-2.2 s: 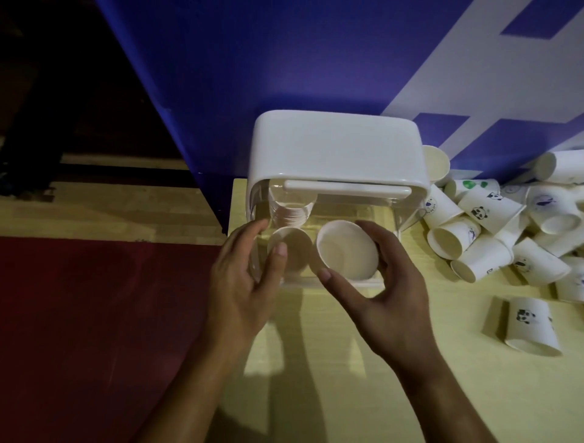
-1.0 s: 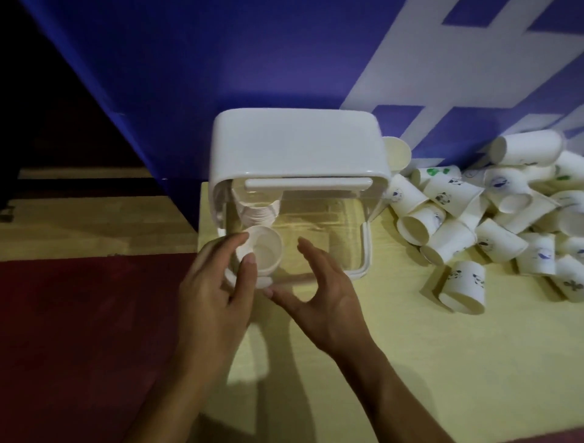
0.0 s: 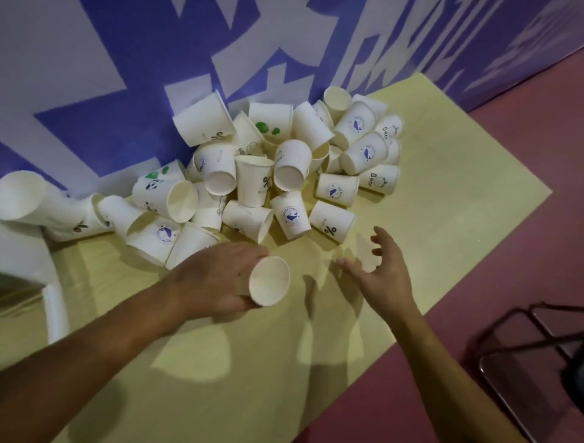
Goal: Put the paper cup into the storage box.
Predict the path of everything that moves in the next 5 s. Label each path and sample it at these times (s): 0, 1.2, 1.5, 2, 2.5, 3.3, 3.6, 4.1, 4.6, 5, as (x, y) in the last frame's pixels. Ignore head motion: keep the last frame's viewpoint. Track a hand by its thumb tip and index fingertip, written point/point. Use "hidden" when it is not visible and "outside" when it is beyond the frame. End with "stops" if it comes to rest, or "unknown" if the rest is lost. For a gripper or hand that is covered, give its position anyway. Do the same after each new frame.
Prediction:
panda paper cup: (262, 280) outside hidden hidden hidden outside outside hidden hidden hidden
paper cup with percent sign: (332, 221) (325, 230) (247, 295) outside outside outside outside outside outside outside
left hand: (264, 303)/(269, 262) outside/(24, 318) outside outside outside outside outside outside outside outside
right hand: (339, 262)/(373, 229) (325, 231)/(345, 222) (235, 303)/(263, 252) outside outside outside outside outside outside outside/(1, 397)

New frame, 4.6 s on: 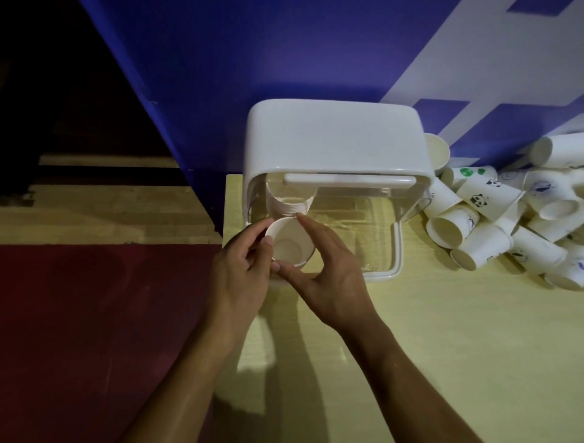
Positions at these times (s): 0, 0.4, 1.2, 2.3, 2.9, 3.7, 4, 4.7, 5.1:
panda paper cup: (489, 196) (489, 196) (507, 198) (482, 252) (255, 300) (287, 243) (286, 244) hidden hidden
paper cup with Bear print: hidden hidden hidden outside (387, 302) (380, 281) (371, 258) (290, 238) (288, 242)
left hand: (268, 235)/(273, 215) (468, 278)/(461, 250) (509, 222)/(516, 184) (513, 252)/(479, 209) (262, 289)/(248, 245) (307, 263)/(277, 214) (308, 266)/(276, 214) (257, 230)/(274, 217) (262, 234)/(274, 214)
right hand: (272, 265)/(299, 213) (411, 304)/(412, 289) outside outside (396, 315)/(387, 257) (384, 310)/(395, 254) (355, 289)/(389, 233) (266, 269)/(299, 214) (268, 270)/(295, 214)

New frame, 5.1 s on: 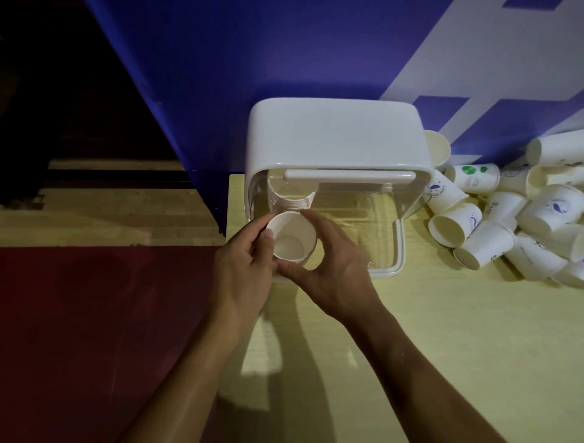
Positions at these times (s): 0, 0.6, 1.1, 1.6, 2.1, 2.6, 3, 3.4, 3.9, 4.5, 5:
paper cup with Bear print: (291, 237) (315, 238) (315, 238) (315, 238) (315, 238) hidden hidden hidden hidden hidden hidden
paper cup with Bear print: (484, 245) (484, 245) (498, 245) (516, 268) (457, 269) (303, 257) (292, 224) (294, 222) (295, 237) hidden hidden
paper cup with blue whale logo: (534, 257) (534, 257) (534, 257) (529, 254) (551, 288) (429, 271) (393, 272) (388, 265) (367, 246) (312, 218) (299, 217)
left hand: (265, 230)/(277, 210) (527, 264)/(504, 230) (509, 256)/(494, 228) (549, 273)/(518, 238) (471, 255)/(448, 225) (318, 274)/(280, 245) (317, 244)/(272, 185) (313, 240)/(274, 191) (311, 254)/(281, 210) (267, 218)/(272, 193) (265, 216)/(273, 194)
right hand: (271, 264)/(298, 210) (474, 306)/(474, 287) (583, 318)/outside (532, 263)/(536, 254) outside/(567, 262) (423, 290)/(438, 248) (391, 294)/(399, 245) (384, 287)/(396, 236) (351, 265)/(370, 220) (287, 248)/(324, 192) (275, 244)/(314, 193)

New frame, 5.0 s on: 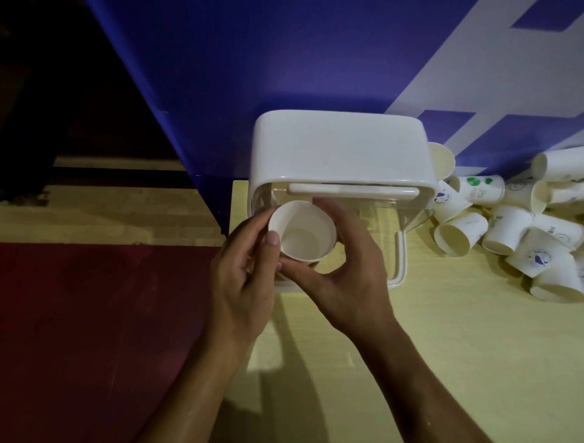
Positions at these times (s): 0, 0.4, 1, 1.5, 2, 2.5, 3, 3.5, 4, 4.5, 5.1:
paper cup with blue whale logo: (302, 232) (300, 244) stops
paper cup with blue whale logo: (461, 233) (461, 233) (461, 233) (461, 233) (479, 244) (500, 270) (389, 262) (369, 250) (379, 254) hidden hidden
paper cup with percent sign: (558, 280) (558, 280) (558, 280) (558, 280) (560, 275) outside (511, 290) (461, 276) (446, 261) (383, 247) (367, 253)
left hand: (268, 231)/(276, 207) (273, 243)/(282, 222) (293, 261)/(292, 230) (509, 262)/(462, 220) (503, 246)/(460, 223) (534, 280)/(472, 245) (415, 269)/(377, 233) (386, 264)/(360, 227) (385, 247)/(354, 223) (358, 238)/(377, 226) (350, 247)/(356, 231)
right hand: (277, 259)/(317, 207) (278, 267)/(312, 219) (330, 285)/(357, 243) (554, 342)/(563, 328) (569, 274)/(556, 290) outside (517, 300)/(537, 264) (463, 291)/(474, 247) (442, 283)/(463, 236) (374, 270)/(398, 224) (362, 272)/(374, 232)

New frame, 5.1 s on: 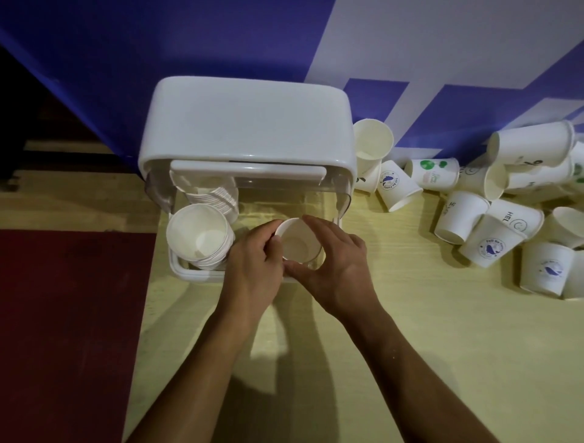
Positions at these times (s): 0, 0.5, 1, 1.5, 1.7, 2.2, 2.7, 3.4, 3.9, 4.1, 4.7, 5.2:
paper cup with blue whale logo: (491, 241) (491, 241) (510, 244) (503, 256) (492, 259) (363, 280) (302, 234) (299, 244) hidden hidden hidden hidden
paper cup with blue whale logo: (547, 268) (547, 268) (547, 268) (538, 266) (534, 277) (462, 290) (380, 272) (377, 261) (327, 232) (310, 231) (299, 241) (296, 244)
left hand: (273, 234)/(285, 217) (492, 251)/(469, 216) (513, 258)/(495, 223) (512, 279)/(495, 241) (519, 288)/(483, 239) (376, 288)/(351, 243) (324, 253)/(281, 204) (313, 258)/(287, 218) (281, 232)/(281, 204) (279, 230)/(285, 207) (275, 239)/(281, 219) (291, 245)/(282, 218)
right hand: (280, 262)/(304, 218) (462, 319)/(470, 301) (567, 329)/(574, 323) (548, 244)/(542, 264) (535, 258)/(534, 272) (468, 292)/(463, 263) (369, 300)/(392, 245) (363, 286)/(390, 241) (311, 263)/(343, 210) (297, 262)/(322, 214) (288, 270)/(312, 223) (317, 272)/(341, 233)

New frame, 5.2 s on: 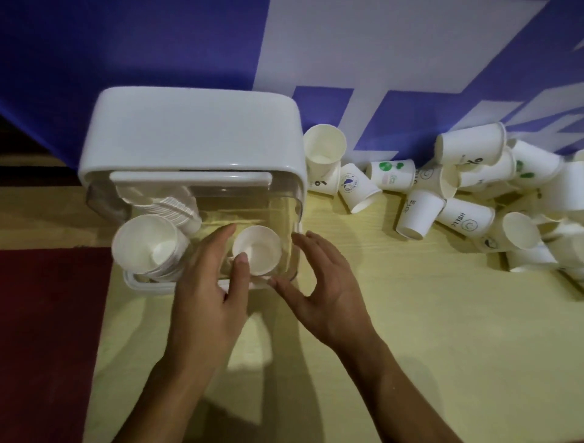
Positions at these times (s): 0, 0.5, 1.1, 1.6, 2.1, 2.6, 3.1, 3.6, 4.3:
paper cup with cartoon animal: (420, 215) (423, 208) (419, 234) (397, 257) (326, 275) (249, 244) (261, 245) (259, 249) hidden
white printed paper cup: (511, 233) (511, 233) (511, 233) (511, 235) (436, 261) (333, 270) (332, 271) (325, 257) (259, 244)
left hand: (241, 252)/(233, 225) (455, 220)/(421, 192) (461, 240)/(427, 203) (427, 248)/(410, 230) (357, 299)/(316, 236) (268, 271)/(222, 210) (276, 263)/(245, 218) (269, 259)/(243, 220) (223, 240)/(238, 219)
right hand: (271, 278)/(296, 237) (482, 316)/(482, 300) (523, 253)/(548, 237) (502, 235)/(525, 223) (429, 278)/(448, 236) (318, 295)/(342, 241) (318, 295)/(338, 244) (306, 284)/(333, 232) (236, 266)/(264, 220)

